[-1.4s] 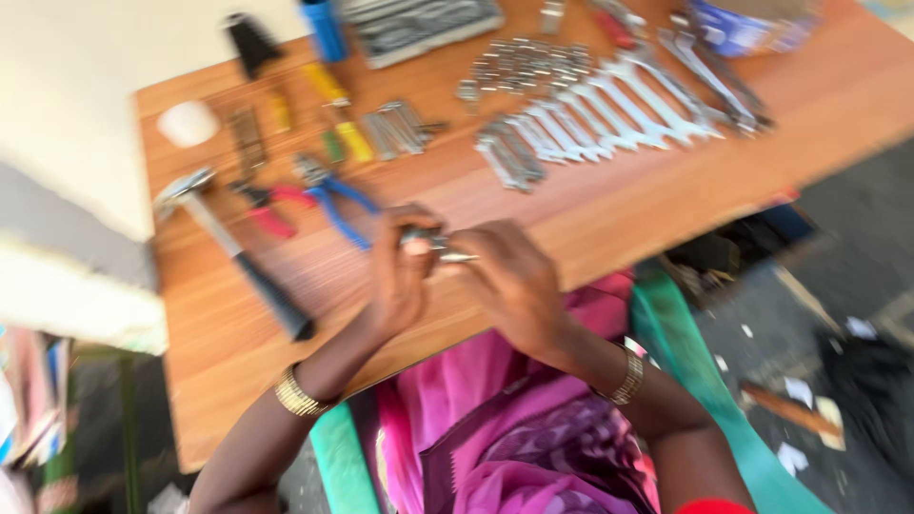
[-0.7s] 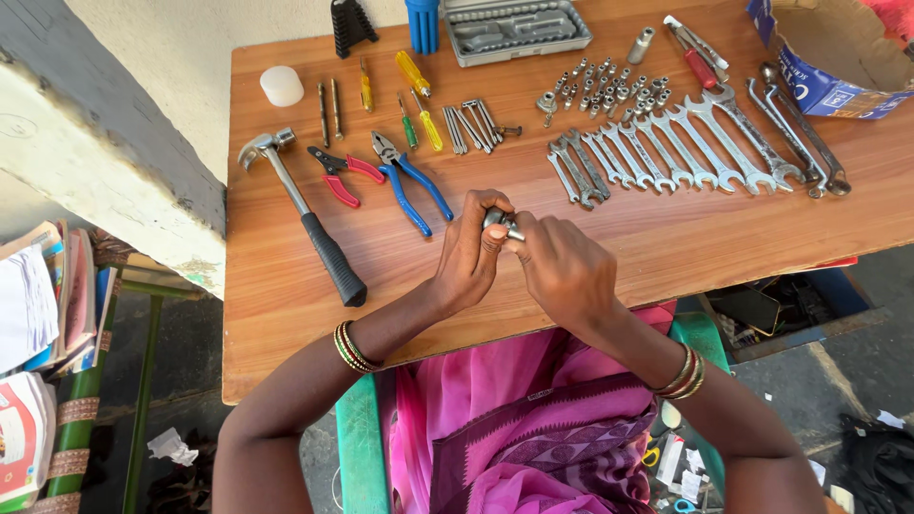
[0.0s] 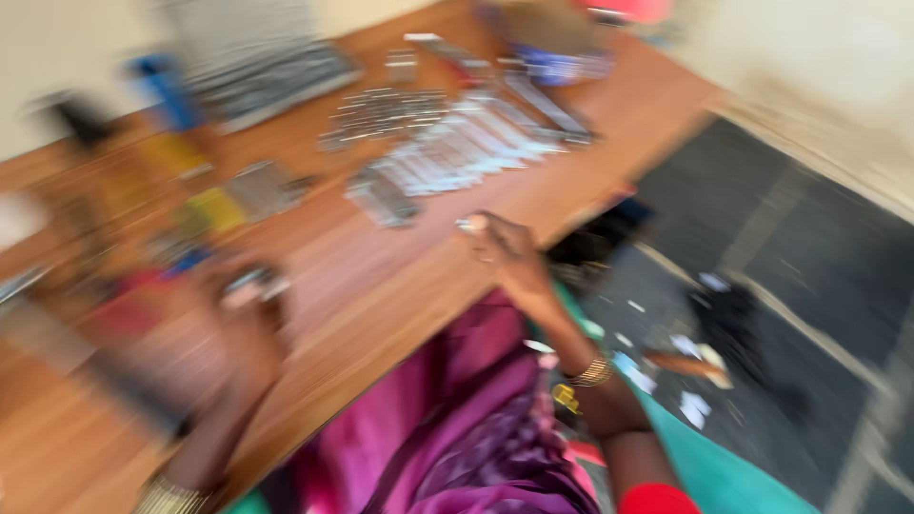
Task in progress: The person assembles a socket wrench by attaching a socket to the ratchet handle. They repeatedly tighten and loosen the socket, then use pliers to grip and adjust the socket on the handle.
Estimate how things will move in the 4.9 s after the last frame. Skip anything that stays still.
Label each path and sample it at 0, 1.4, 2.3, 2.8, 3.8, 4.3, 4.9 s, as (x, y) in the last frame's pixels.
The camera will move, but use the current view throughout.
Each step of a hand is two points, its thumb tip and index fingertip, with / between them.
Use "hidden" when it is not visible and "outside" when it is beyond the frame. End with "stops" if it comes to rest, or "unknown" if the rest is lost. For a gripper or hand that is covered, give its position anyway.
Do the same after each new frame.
silver ratchet handle: (250, 283) (330, 273) (276, 259) (266, 266) (287, 258) (284, 236) (287, 229)
long silver socket: (468, 224) (573, 284) (337, 250) (301, 268) (317, 273) (301, 245) (319, 242)
left hand: (321, 253)/(313, 229) (334, 271)/(338, 265) (267, 279)/(268, 256) (269, 289)/(266, 256) (290, 258)/(289, 251) (264, 229)/(273, 228) (285, 226)/(283, 232)
right hand: (473, 223)/(459, 234) (578, 287)/(551, 286) (346, 261)/(319, 234) (326, 279)/(312, 248) (318, 267)/(317, 264) (305, 285)/(311, 243) (327, 257)/(326, 222)

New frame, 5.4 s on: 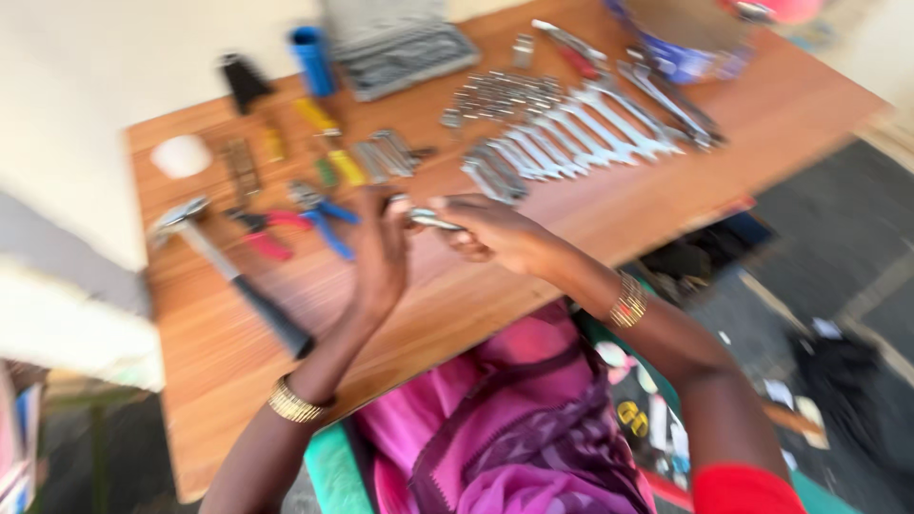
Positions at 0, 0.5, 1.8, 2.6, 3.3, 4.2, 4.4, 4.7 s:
silver ratchet handle: (401, 208) (394, 198) (413, 218) (417, 233) (412, 224) (403, 213) (406, 212) (361, 273)
long silver socket: (436, 220) (414, 202) (446, 226) (444, 241) (439, 227) (429, 225) (439, 231) (451, 215)
left hand: (398, 203)/(394, 190) (385, 186)/(386, 187) (432, 226)/(411, 198) (432, 227)/(420, 214) (427, 211)/(415, 216) (415, 209)/(405, 199) (415, 213)/(400, 201) (336, 176)/(338, 180)
right hand: (436, 204)/(424, 226) (437, 208)/(428, 186) (458, 222)/(443, 237) (455, 228)/(448, 244) (445, 236)/(450, 226) (422, 237)/(434, 219) (442, 214)/(449, 251) (448, 222)/(459, 230)

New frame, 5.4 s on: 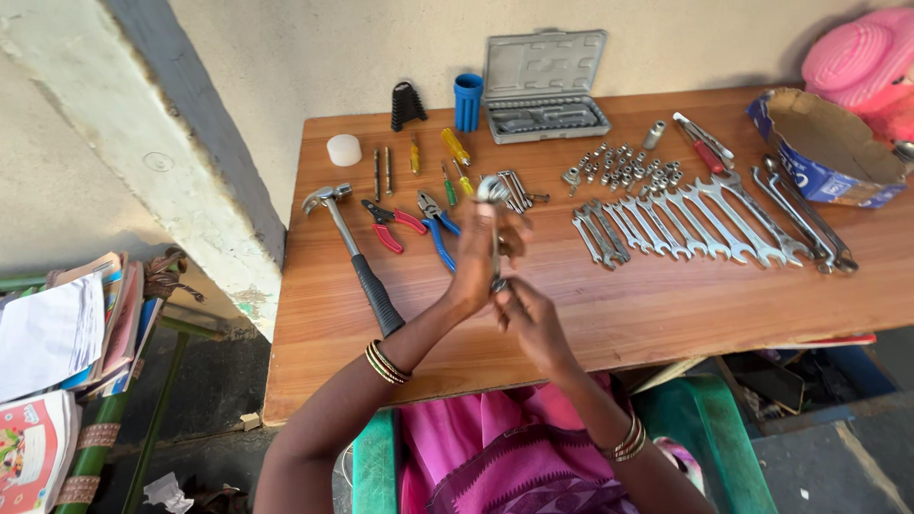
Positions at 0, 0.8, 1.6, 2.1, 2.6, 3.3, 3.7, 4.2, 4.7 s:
silver ratchet handle: (494, 228) (530, 183) (535, 204) (532, 200) (526, 202) (496, 184) (494, 191) (526, 228) (531, 231)
long silver socket: (500, 286) (592, 188) (577, 196) (565, 188) (560, 193) (575, 243) (573, 273) (555, 288) (555, 289)
left hand: (491, 203)/(505, 204) (516, 212)/(520, 220) (525, 229)/(520, 222) (522, 224)/(519, 234) (517, 223)/(513, 236) (488, 207)/(485, 212) (487, 210)/(492, 229) (516, 242)/(515, 264) (526, 246)/(516, 272)
right hand: (501, 290)/(491, 299) (580, 198)/(594, 171) (585, 187)/(579, 210) (557, 198)/(571, 190) (560, 191)/(561, 196) (580, 228)/(567, 256) (576, 270)/(568, 281) (548, 289)/(559, 291) (550, 291)/(560, 292)

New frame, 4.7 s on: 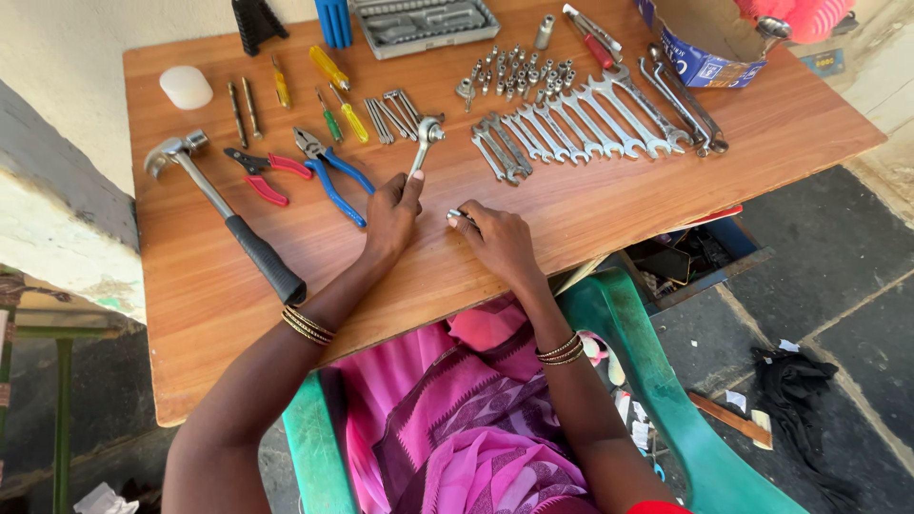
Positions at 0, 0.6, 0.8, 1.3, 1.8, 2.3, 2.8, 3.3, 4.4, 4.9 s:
silver ratchet handle: (421, 154) (431, 160) (428, 158) (438, 171) (455, 184) (461, 196) (446, 173) (451, 100) (459, 86) (465, 99)
long silver socket: (456, 214) (457, 217) (458, 219) (471, 205) (509, 189) (500, 192) (484, 175) (487, 102) (491, 88) (490, 107)
left hand: (418, 172)/(414, 203) (422, 177)/(427, 185) (421, 178)/(423, 183) (438, 185)/(433, 195) (450, 193)/(440, 214) (465, 210)/(452, 211) (446, 188)/(433, 198) (450, 115)/(441, 137) (457, 94)/(454, 126) (461, 106)/(448, 120)
right hand: (450, 218)/(462, 216) (449, 221)/(463, 220) (450, 223)/(463, 221) (468, 206)/(474, 206) (490, 194)/(502, 175) (488, 197)/(499, 181) (473, 180)/(481, 170) (474, 107)/(486, 90) (479, 92)/(486, 75) (496, 88)/(493, 115)

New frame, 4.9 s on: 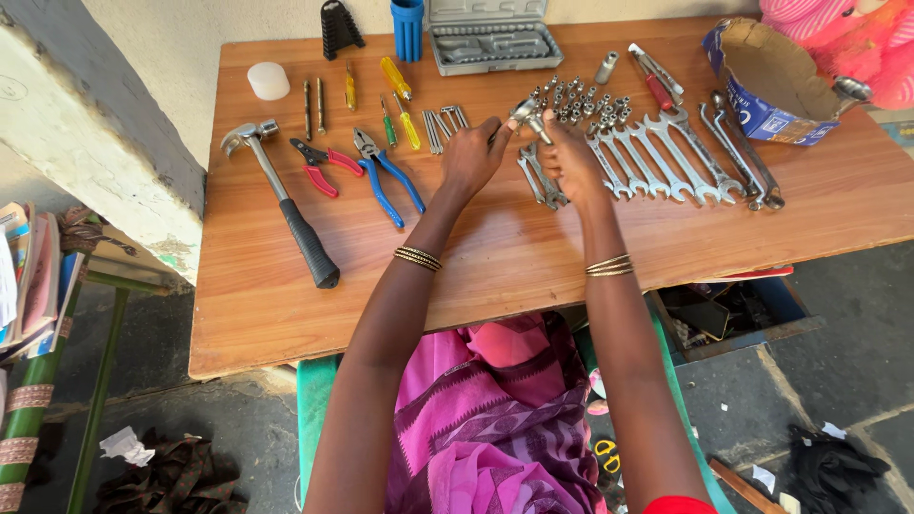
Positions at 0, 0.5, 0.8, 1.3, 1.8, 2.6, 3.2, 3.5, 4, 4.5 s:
silver ratchet handle: (517, 117) (502, 90) (501, 89) (502, 90) (508, 93) (509, 102) (506, 92) (508, 91) stops
long silver socket: (540, 128) (519, 117) (532, 102) (532, 100) (528, 99) (532, 116) (538, 106) stops
left hand: (512, 123)/(497, 135) (495, 98)/(492, 127) (493, 101)/(488, 121) (496, 102)/(490, 109) (500, 106)/(493, 109) (504, 113)/(489, 128) (502, 101)/(490, 126) stops
right hand: (548, 111)/(541, 137) (514, 123)/(518, 106) (531, 107)/(535, 96) (532, 103)/(536, 92) (532, 103)/(536, 96) (540, 112)/(532, 125) (529, 108)/(538, 100) (533, 108)/(541, 97) stops

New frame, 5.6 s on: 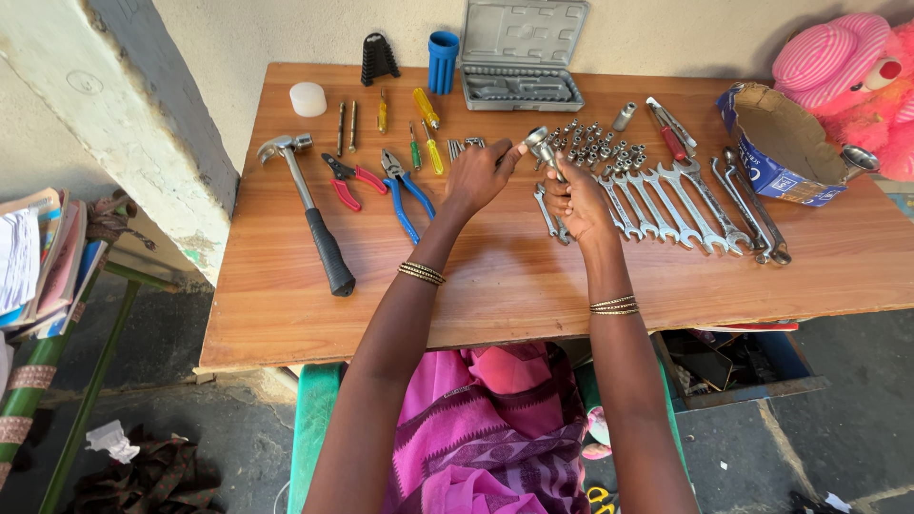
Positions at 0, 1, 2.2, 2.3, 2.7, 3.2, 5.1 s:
long silver socket: (550, 157) (560, 148) (555, 157) (555, 162) (560, 152) (554, 152) (575, 164)
left hand: (523, 148)/(508, 159) (527, 142)/(515, 161) (529, 149)/(511, 160) (528, 152)/(509, 162) (528, 144)/(515, 161) (526, 146)/(512, 168) (525, 170)/(517, 182)
right hand: (563, 152)/(555, 177) (553, 151)/(562, 147) (565, 148)/(551, 173) (565, 153)/(549, 172) (553, 150)/(559, 147) (552, 151)/(558, 147) (580, 176)/(590, 160)

